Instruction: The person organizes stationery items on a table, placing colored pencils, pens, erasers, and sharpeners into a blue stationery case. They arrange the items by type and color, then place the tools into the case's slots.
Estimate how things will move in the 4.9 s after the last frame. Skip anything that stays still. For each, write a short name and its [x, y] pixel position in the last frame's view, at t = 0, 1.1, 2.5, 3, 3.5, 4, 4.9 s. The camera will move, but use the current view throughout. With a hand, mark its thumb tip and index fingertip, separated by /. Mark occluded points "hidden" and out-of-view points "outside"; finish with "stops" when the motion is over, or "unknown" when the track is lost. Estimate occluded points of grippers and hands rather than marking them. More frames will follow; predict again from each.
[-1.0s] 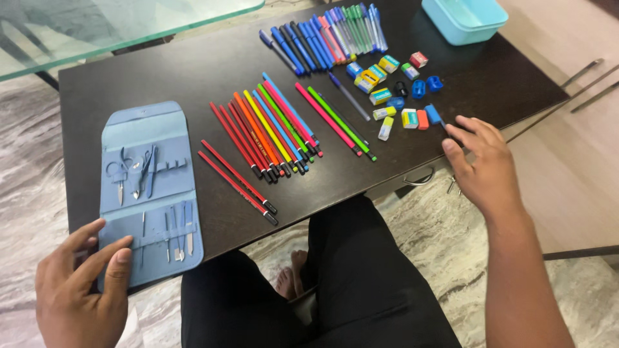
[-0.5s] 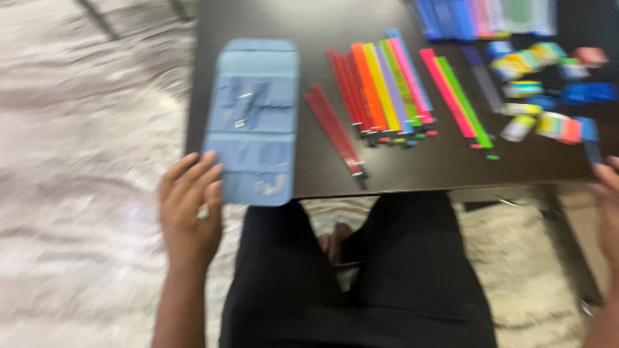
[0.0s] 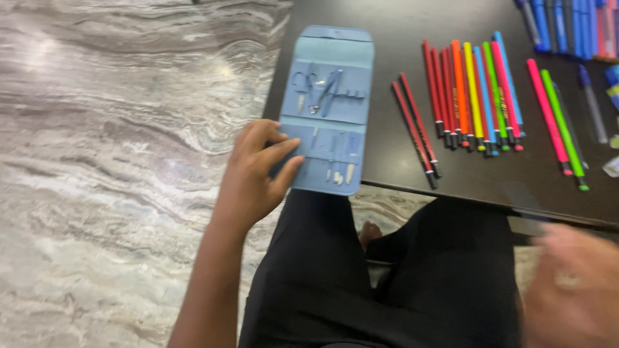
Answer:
blue manicure tool case: [325, 109] [296, 118] [302, 116] [300, 122] [298, 119] [298, 120] [308, 118]
slim blue manicure tool: [527, 208] [334, 165] [332, 148] [331, 152] [328, 145] stops
left hand: [300, 159]/[296, 141] [301, 158]/[311, 138] [305, 156]/[322, 131] [301, 160]/[315, 135] [301, 159]/[314, 134] [300, 161]/[314, 134] [303, 157]/[320, 131]
right hand: [513, 244]/[524, 242] [341, 192]/[342, 187] [341, 178]/[350, 174] [342, 191]/[347, 186] [340, 195]/[344, 182] [359, 204]/[358, 174] [368, 205]/[365, 184]

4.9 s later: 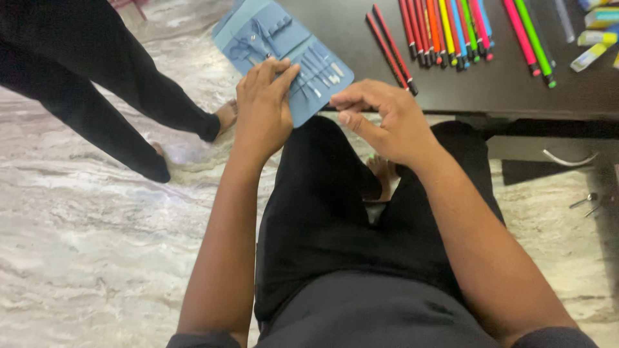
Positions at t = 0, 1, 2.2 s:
left hand: [284, 95]/[295, 67] [285, 91]/[297, 67] [297, 87]/[300, 65]
right hand: [341, 119]/[337, 101] [341, 121]/[338, 104] [376, 63]/[372, 48]

